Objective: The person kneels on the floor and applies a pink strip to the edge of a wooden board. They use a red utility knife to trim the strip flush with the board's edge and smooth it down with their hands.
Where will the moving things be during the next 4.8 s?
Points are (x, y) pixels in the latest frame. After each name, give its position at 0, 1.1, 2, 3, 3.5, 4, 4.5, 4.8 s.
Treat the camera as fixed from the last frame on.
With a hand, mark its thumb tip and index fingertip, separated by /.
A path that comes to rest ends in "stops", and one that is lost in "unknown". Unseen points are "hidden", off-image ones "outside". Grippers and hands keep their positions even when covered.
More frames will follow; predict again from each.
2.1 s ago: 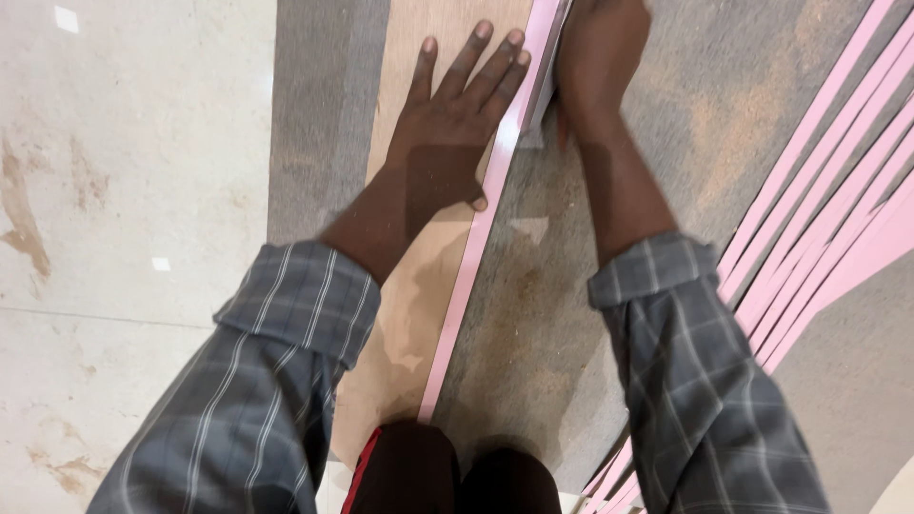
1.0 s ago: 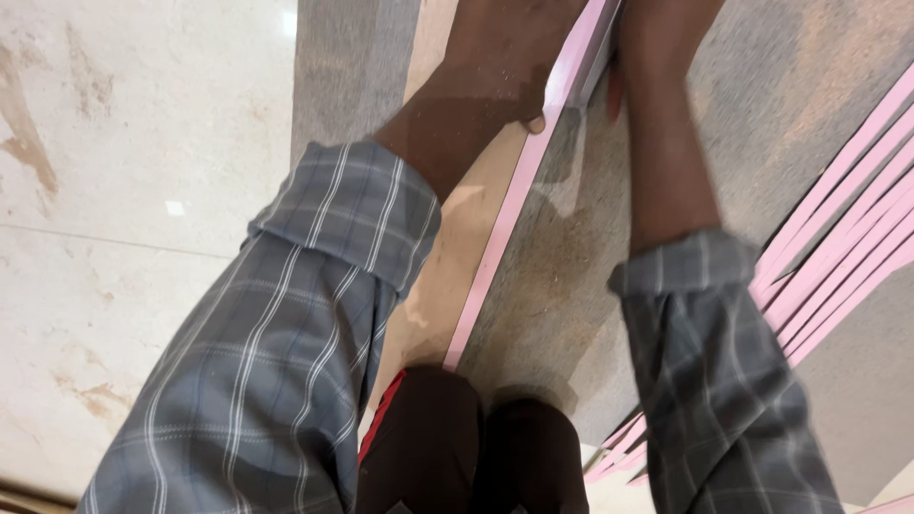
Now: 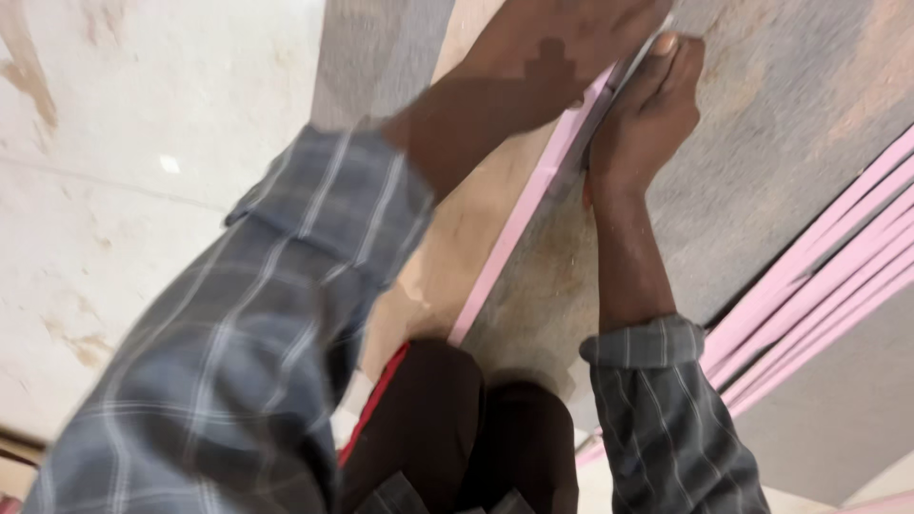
metal trimming tool with red handle: (617, 100) (553, 214) (544, 210) (536, 258) (532, 264) (530, 267) (631, 82) (528, 273)
right hand: (665, 52)/(645, 51) (583, 187)/(570, 187) (578, 176)/(558, 168) (568, 218)/(560, 217) (563, 221)/(558, 217) (558, 226)/(554, 219) outside (552, 238)/(568, 218)

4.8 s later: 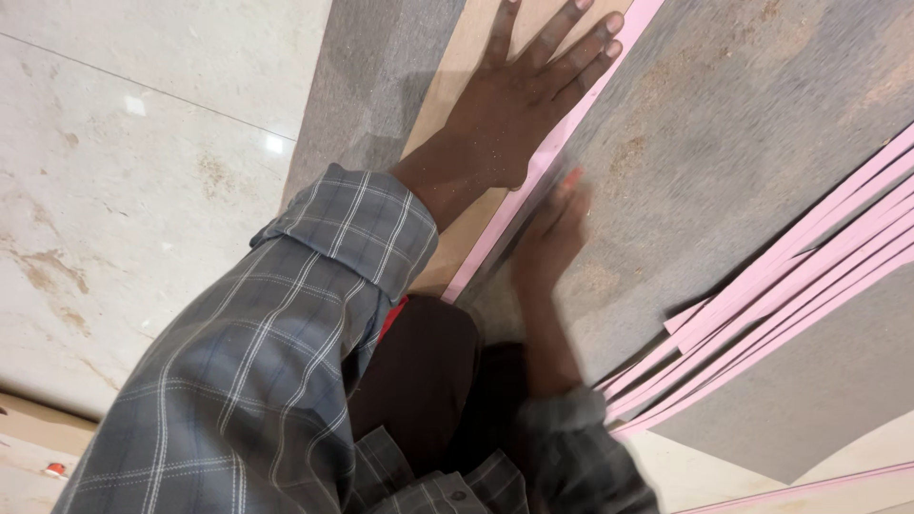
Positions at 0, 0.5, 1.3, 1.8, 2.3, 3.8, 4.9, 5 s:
metal trimming tool with red handle: (531, 226) (642, 53) (579, 165) (582, 155) (581, 162) (587, 173) (581, 184) (583, 183)
long pink edging strip: (540, 163) (540, 163) (540, 163) (534, 109) (521, 112) (573, 74) (589, 68) (589, 68)
left hand: (505, 145)/(613, 52) (512, 161)/(613, 50) (563, 122)/(598, 31) (480, 238)/(485, 184) (471, 248)/(484, 204) (630, 9)/outside outside outside
right hand: (561, 188)/(578, 172) outside (626, 130)/(619, 124) (629, 119)/(623, 116) (632, 122)/(626, 117) (626, 146)/(609, 149) (622, 158)/(611, 157) (623, 157)/(614, 155)

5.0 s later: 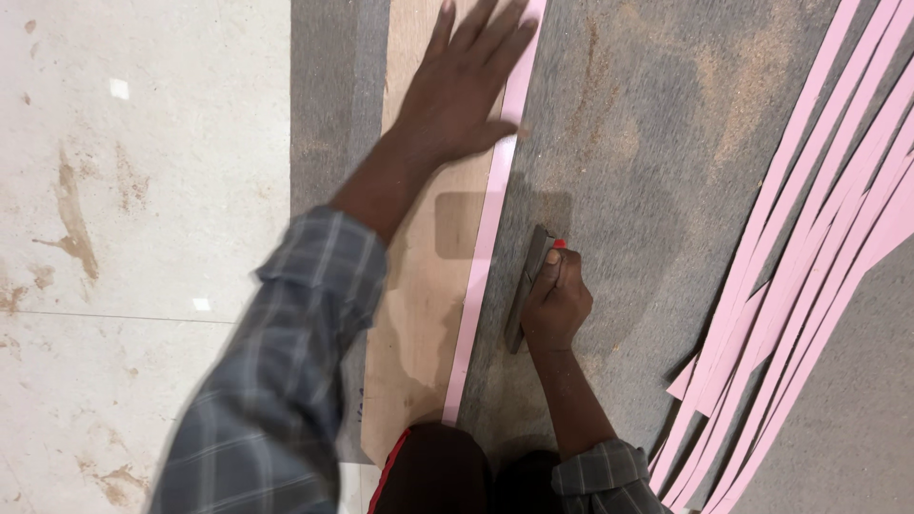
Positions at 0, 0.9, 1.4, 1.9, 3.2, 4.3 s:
metal trimming tool with red handle: (531, 286) (505, 265) (541, 106) (571, 12) (558, 67) (494, 326)
left hand: (524, 134)/(534, 18) (479, 203)/(514, 102) (482, 205)/(514, 106) (481, 216)/(522, 107) (479, 216)/(521, 98) (473, 190)/(521, 94)
right hand: (554, 256)/(550, 255) (524, 225)/(522, 229) (564, 57)/(555, 73) outside (590, 11)/(595, 24) (511, 280)/(511, 276)

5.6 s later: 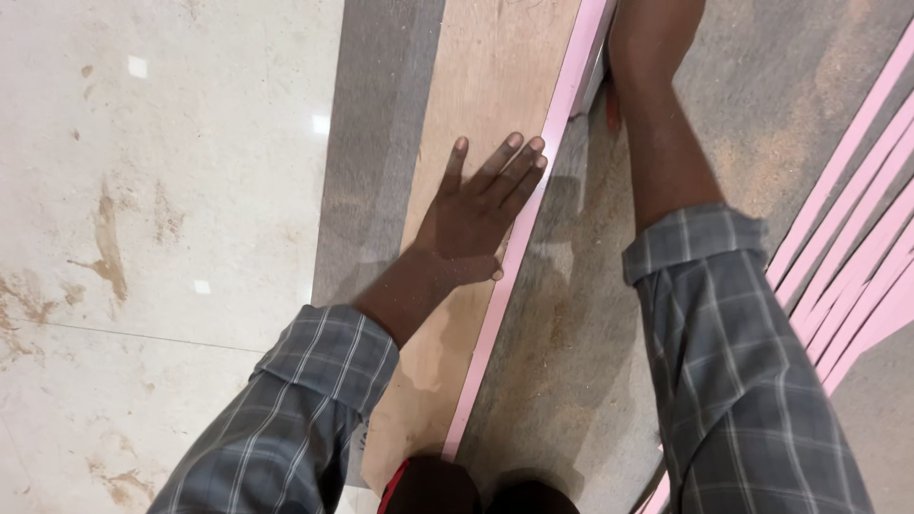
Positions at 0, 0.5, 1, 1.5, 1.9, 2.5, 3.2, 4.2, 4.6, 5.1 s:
metal trimming tool with red handle: (597, 57) (532, 284) (530, 271) (532, 275) (536, 283) (528, 270) (524, 305) (589, 102) (537, 268) (523, 297)
left hand: (507, 271)/(546, 156) (532, 216)/(535, 146) (500, 292)/(506, 245) (478, 383)/(478, 345) (499, 279)/(519, 210) (501, 264)/(547, 148) (509, 265)/(550, 134) (508, 275)/(551, 143) stops
right hand: outside (558, 254)/(553, 247) (555, 241)/(553, 237) (558, 246)/(557, 241) (562, 251)/(555, 250) (556, 238)/(551, 239) (541, 277)/(534, 274) (632, 35)/(626, 53) (558, 228)/(555, 220) (544, 255)/(543, 246)

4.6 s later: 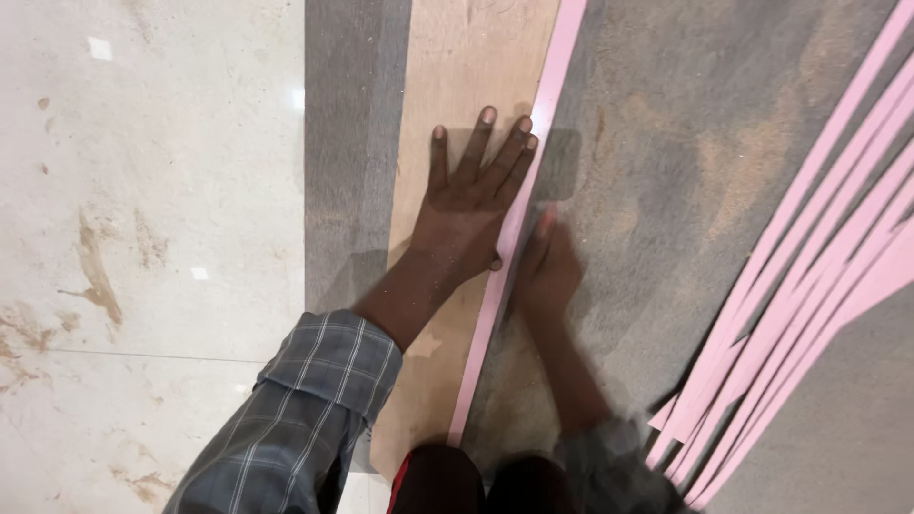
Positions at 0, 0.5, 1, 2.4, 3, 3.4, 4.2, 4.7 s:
metal trimming tool with red handle: (526, 260) (514, 289) (535, 220) (577, 52) (583, 38) (588, 27) (585, 177) (576, 184)
left hand: (497, 263)/(532, 143) (495, 266)/(531, 141) (494, 269)/(531, 136) (498, 271)/(529, 136) (492, 276)/(533, 150) (489, 280)/(527, 146) (567, 58)/outside (545, 68)/(560, 4)
right hand: (544, 221)/(541, 210) (532, 247)/(531, 237) (551, 186)/(556, 169) outside/(610, 0) unknown

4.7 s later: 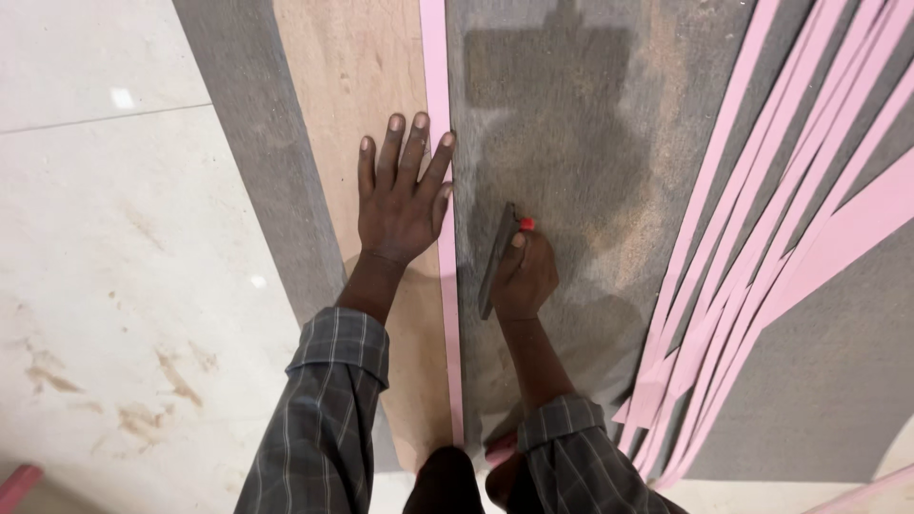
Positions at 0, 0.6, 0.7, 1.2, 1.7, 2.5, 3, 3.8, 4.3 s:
metal trimming tool with red handle: (501, 260) (500, 261) (500, 259) (504, 246) (507, 246) (505, 250) (507, 250) (496, 238) (496, 238)
long pink edging strip: (447, 228) (447, 228) (447, 228) (447, 228) (447, 228) (447, 228) (447, 228) outside outside
left hand: (452, 183)/(449, 137) (445, 183)/(451, 143) (445, 179)/(456, 141) (441, 155)/(462, 127) (454, 159)/(465, 125) (455, 5)/outside (452, 2)/outside outside outside
right hand: (521, 235)/(517, 233) (521, 240)/(518, 240) (520, 236)/(518, 235) (526, 215)/(521, 211) (530, 217)/(526, 211) (530, 221)/(526, 221) (530, 225)/(526, 224) (519, 211)/(513, 213) (519, 208)/(510, 213)

